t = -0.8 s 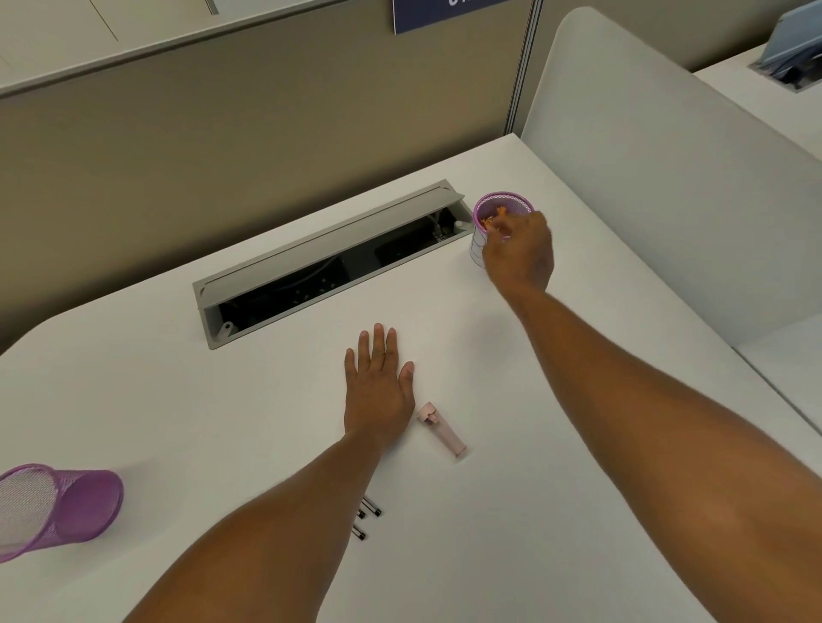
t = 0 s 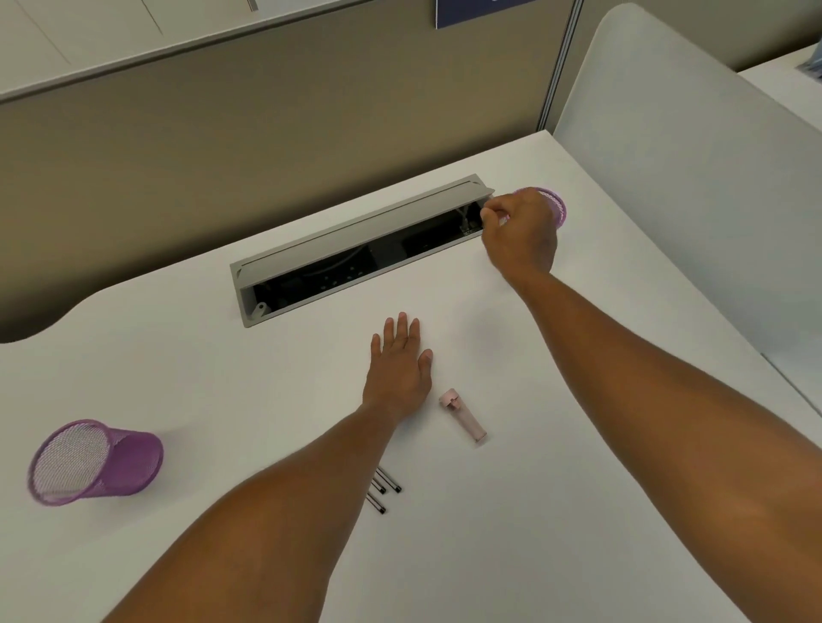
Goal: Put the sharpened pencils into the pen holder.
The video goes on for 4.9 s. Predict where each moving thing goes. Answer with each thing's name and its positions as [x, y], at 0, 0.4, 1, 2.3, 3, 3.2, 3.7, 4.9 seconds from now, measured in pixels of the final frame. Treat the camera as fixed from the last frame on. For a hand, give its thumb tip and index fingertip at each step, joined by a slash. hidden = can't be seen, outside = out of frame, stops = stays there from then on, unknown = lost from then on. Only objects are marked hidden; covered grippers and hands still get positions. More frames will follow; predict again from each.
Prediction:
black and silver striped pencil: [388, 478] [388, 478] [388, 478] [109, 409] [98, 460] [96, 471] stops
black and silver striped pencil: [376, 484] [376, 484] [376, 484] [376, 484] [376, 484] [376, 484] [376, 484] [134, 440]
left hand: [423, 349]/[412, 317] [343, 375]/[330, 345] [269, 468]/[251, 437] [261, 496]/[241, 459] [273, 494]/[249, 464] [270, 494]/[245, 463] stops
right hand: [490, 206]/[489, 206] [396, 300]/[398, 297] [357, 418]/[354, 408] [95, 380]/[90, 375] [107, 458]/[103, 472] [100, 454]/[98, 466] [255, 426]/[256, 423] [158, 399]/[157, 388]

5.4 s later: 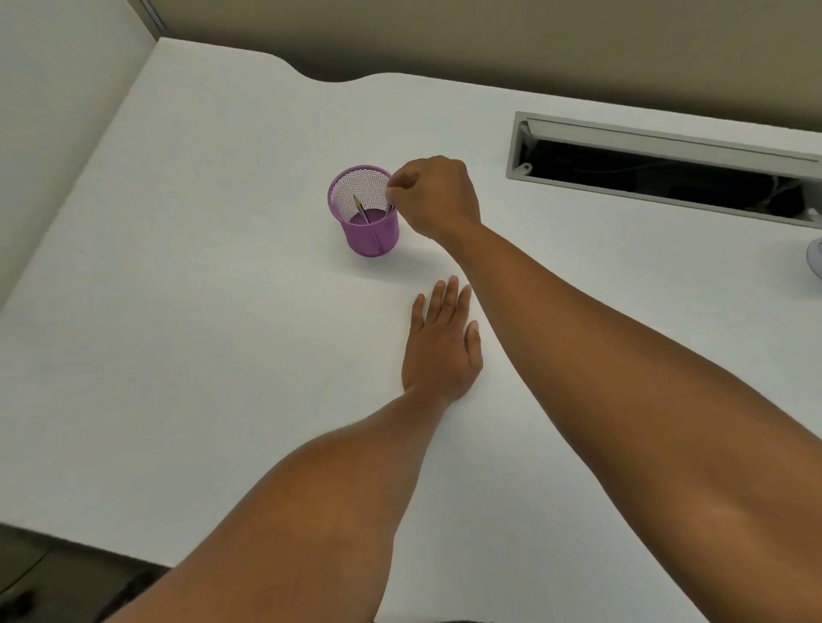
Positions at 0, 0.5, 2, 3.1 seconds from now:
right hand: [398, 192]/[386, 190] [424, 188]/[411, 188] [523, 288]/[514, 273] [393, 205]/[382, 214]

